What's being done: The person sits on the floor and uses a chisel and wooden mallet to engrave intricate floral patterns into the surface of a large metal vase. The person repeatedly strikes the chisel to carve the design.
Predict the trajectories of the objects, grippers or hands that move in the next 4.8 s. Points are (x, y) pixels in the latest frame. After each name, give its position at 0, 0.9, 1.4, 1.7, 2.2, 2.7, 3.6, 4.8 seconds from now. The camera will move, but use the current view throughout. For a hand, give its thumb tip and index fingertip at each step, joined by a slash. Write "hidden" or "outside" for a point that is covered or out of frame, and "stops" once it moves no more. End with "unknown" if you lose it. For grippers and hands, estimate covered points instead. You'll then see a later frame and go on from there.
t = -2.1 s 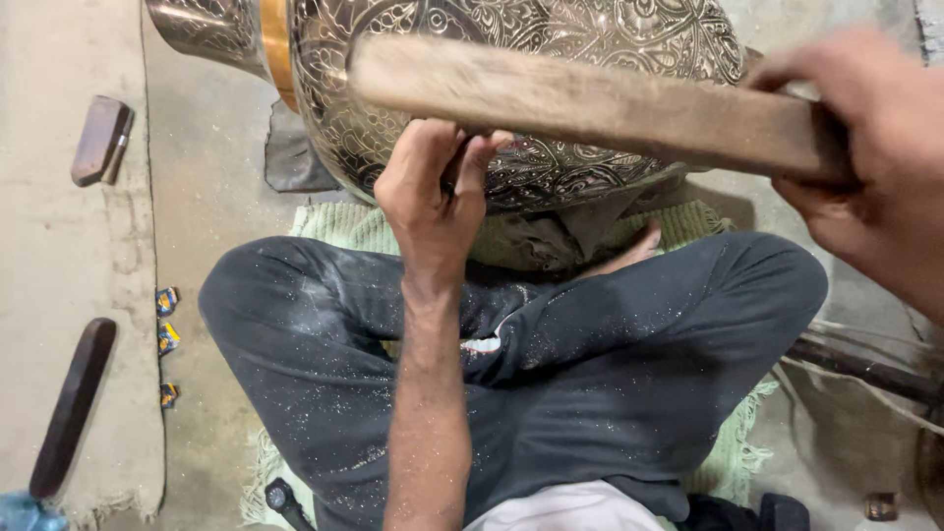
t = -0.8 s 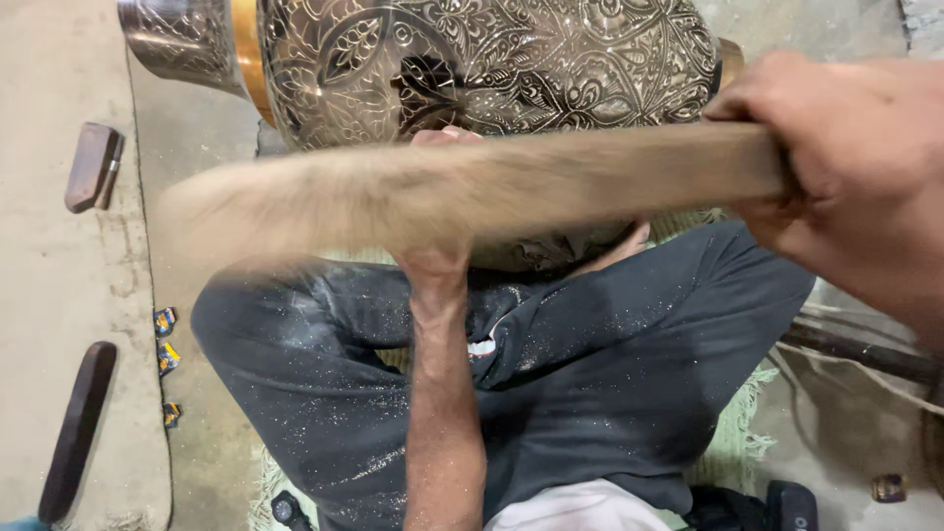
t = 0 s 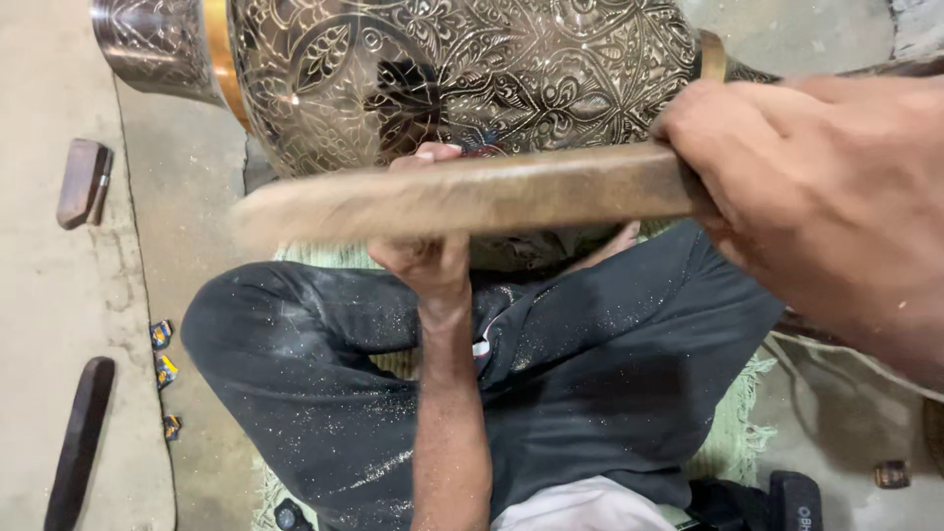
flat wooden mallet stick: (479, 193) (450, 88) (404, 254) (479, 206) (406, 294) (511, 216) (738, 43) (453, 172)
small dark metal chisel: hidden (402, 201) (410, 187) (413, 192) (417, 201) (436, 183) (248, 192) hidden
left hand: (450, 180)/(422, 157) (439, 190)/(382, 189) (444, 187)/(407, 175) (456, 195)/(410, 177) (451, 199)/(417, 168) (454, 199)/(424, 179) (287, 184)/(228, 168) (446, 159)/(373, 137)
right hand: (699, 196)/(686, 143) (592, 209)/(595, 91) (641, 240)/(619, 170) (646, 188)/(662, 170) (668, 223)/(665, 177) (666, 201)/(682, 169) (762, 170)/(797, 119) (732, 154)/(717, 79)

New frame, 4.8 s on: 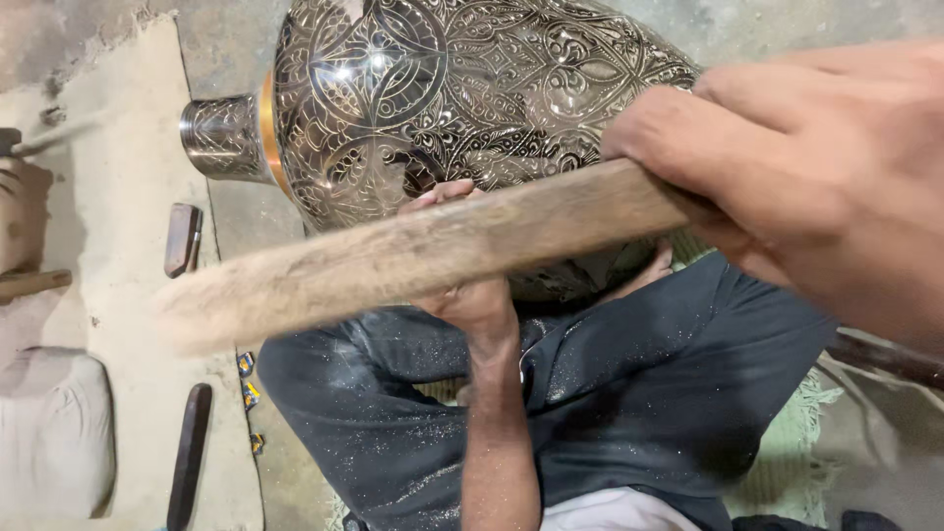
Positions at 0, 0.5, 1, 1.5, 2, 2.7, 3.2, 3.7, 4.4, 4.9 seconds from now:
flat wooden mallet stick: (450, 245) (504, 209) (550, 191) (504, 170) (510, 211) (615, 86) (543, 140) (536, 141) (416, 215) (477, 239)
small dark metal chisel: hidden hidden (457, 263) (457, 250) (458, 226) (460, 183) hidden hidden hidden (476, 285)
left hand: (463, 216)/(398, 209) (472, 231)/(470, 234) (469, 230)/(457, 219) (472, 217)/(452, 206) (466, 225)/(468, 224) (480, 189)/(454, 160) (483, 192)/(449, 165) (481, 200)/(459, 197) (476, 234)/(484, 241) (496, 243)/(463, 220)
right hand: (697, 205)/(666, 148) (717, 177)/(677, 117) (737, 171)/(693, 100) (749, 172)/(711, 109) (726, 181)/(687, 132) (743, 127)/(735, 72) (738, 140)/(697, 74) (736, 150)/(717, 94) (703, 155)/(677, 110) (655, 180)/(637, 123)

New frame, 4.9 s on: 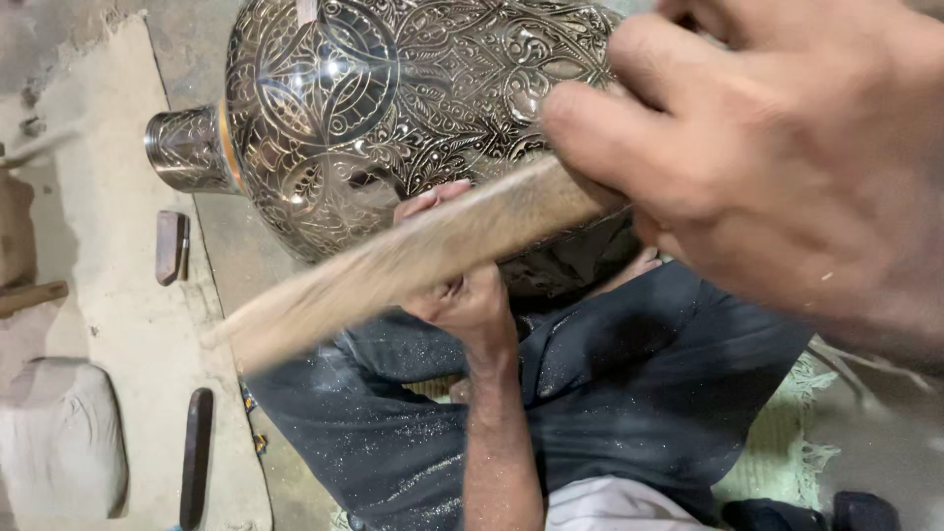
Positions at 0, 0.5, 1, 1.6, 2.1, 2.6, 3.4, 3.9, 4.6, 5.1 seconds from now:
flat wooden mallet stick: (435, 248) (434, 238) (521, 145) (608, 434) (602, 400) (602, 400) (607, 398) (748, 240) (608, 70) (428, 123)
small dark metal chisel: (454, 283) (450, 271) (220, 302) (193, 265) hidden hidden (198, 210) (330, 168) (337, 161) (355, 244)
large engraved metal vase: (443, 125) (443, 125) (443, 125) (443, 125) (428, 131) (429, 129) (361, 123) stops
left hand: (474, 237)/(436, 216) (454, 224)/(418, 212) (231, 286)/(195, 300) (176, 249)/(183, 248) (132, 192)/(170, 161) (142, 193)/(168, 149) (205, 213)/(164, 175) (364, 187)/(308, 126) (363, 179)/(306, 116) (375, 190)/(335, 163)
right hand: (623, 176)/(596, 115) (581, 167)/(623, 132) (711, 142)/(716, 124) (696, 472)/(690, 447) (861, 41)/(857, 51) (884, 74)/(876, 69) (664, 448)/(646, 405) (776, 341)/(774, 301) (774, 105)/(758, 46) (719, 82)/(657, 19)

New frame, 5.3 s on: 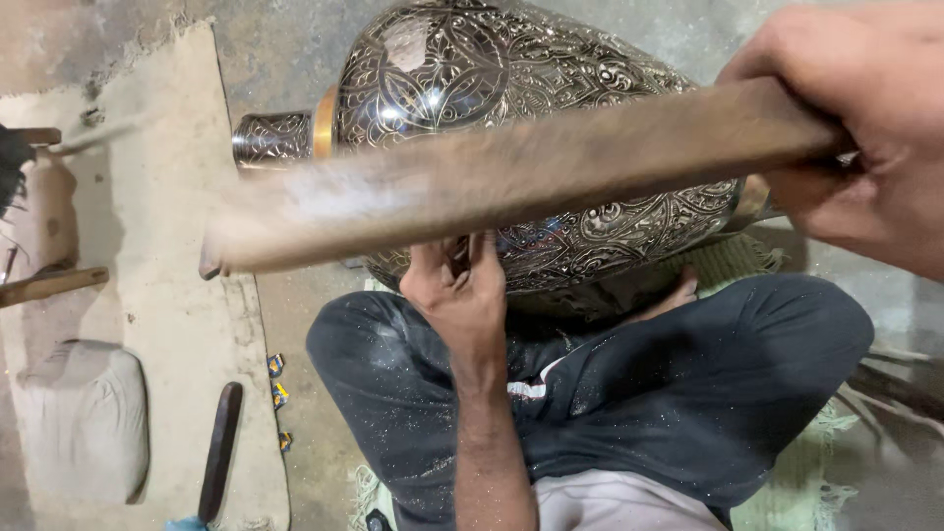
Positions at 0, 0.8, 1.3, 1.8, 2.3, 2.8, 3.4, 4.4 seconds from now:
flat wooden mallet stick: (538, 170) (558, 205) (469, 319) (487, 294) (516, 252) (435, 305) (484, 246) (569, 204)
small dark metal chisel: (459, 254) (464, 272) (455, 241) (460, 245) (468, 238) (476, 232) (487, 280) (502, 258)
left hand: (481, 217)/(444, 188) (480, 234)/(438, 220) (510, 243)/(454, 228) (487, 229)/(458, 226) (508, 238)/(461, 226) (504, 241)/(467, 226) (505, 234)/(468, 219) (520, 218)/(510, 215)
right hand: (766, 155)/(731, 101) (750, 222)/(708, 143) (707, 264)/(653, 190) (673, 235)/(655, 192) (639, 255)/(651, 204) (600, 251)/(622, 191) (674, 232)/(673, 187) (756, 229)/(763, 181)

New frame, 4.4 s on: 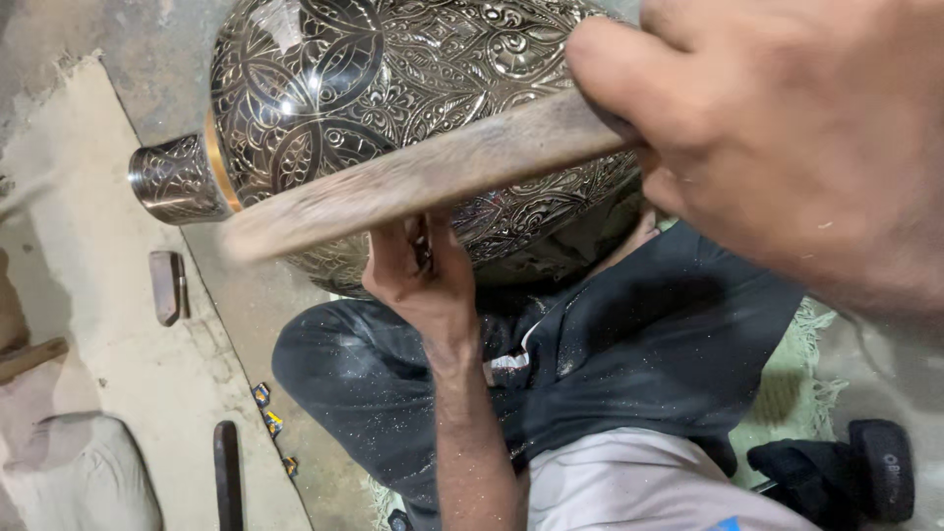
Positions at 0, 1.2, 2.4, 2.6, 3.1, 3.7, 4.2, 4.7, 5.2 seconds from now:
flat wooden mallet stick: (443, 173) (534, 139) (673, 431) (616, 418) stops
small dark metal chisel: (422, 248) (446, 201) (130, 306) (170, 262) hidden hidden hidden (156, 244) hidden
large engraved metal vase: (428, 130) (428, 130) (428, 130) (428, 130) (438, 165) (442, 166) (437, 156) (447, 168) (433, 167)
left hand: (430, 200)/(417, 200) (461, 189)/(458, 158) (98, 282)/(96, 279) (107, 268)/(154, 222) (111, 258)/(142, 176) (114, 269)/(164, 219) (121, 260)/(172, 199) (104, 269)/(167, 208) (93, 259)/(147, 207)
right hand: (652, 149)/(633, 90) (720, 143)/(730, 115) (722, 456)/(713, 407) (792, 190)/(779, 196) (794, 18)/(761, 16) (826, 10)/(798, 10) outside (799, 2)/outside (790, 4)/(762, 3)

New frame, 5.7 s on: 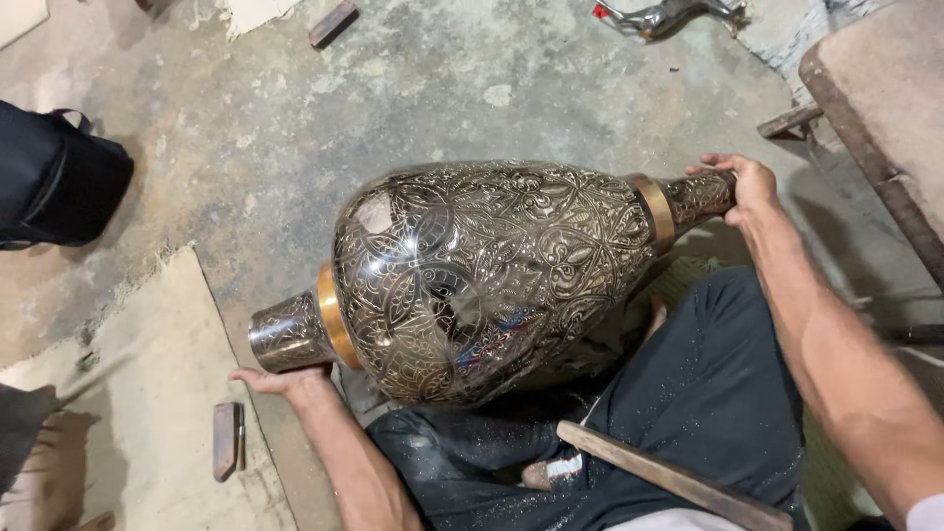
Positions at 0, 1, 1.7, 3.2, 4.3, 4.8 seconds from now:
flat wooden mallet stick: (673, 478) (673, 478) (648, 453) (702, 364) (627, 257) (615, 257)
small dark metal chisel: hidden (336, 455) (345, 326) (536, 252) (517, 265) (520, 264)
left hand: (223, 380)/(258, 314) (346, 433)/(322, 442) (360, 332)/(332, 298) (530, 279)/(533, 230) (521, 282)/(509, 243) (522, 280)/(516, 244)
right hand: (710, 145)/(687, 137) (707, 312)/(689, 304) (696, 468)/(678, 446) (724, 435)/(698, 395) (703, 308)/(688, 273) (688, 316)/(685, 292)

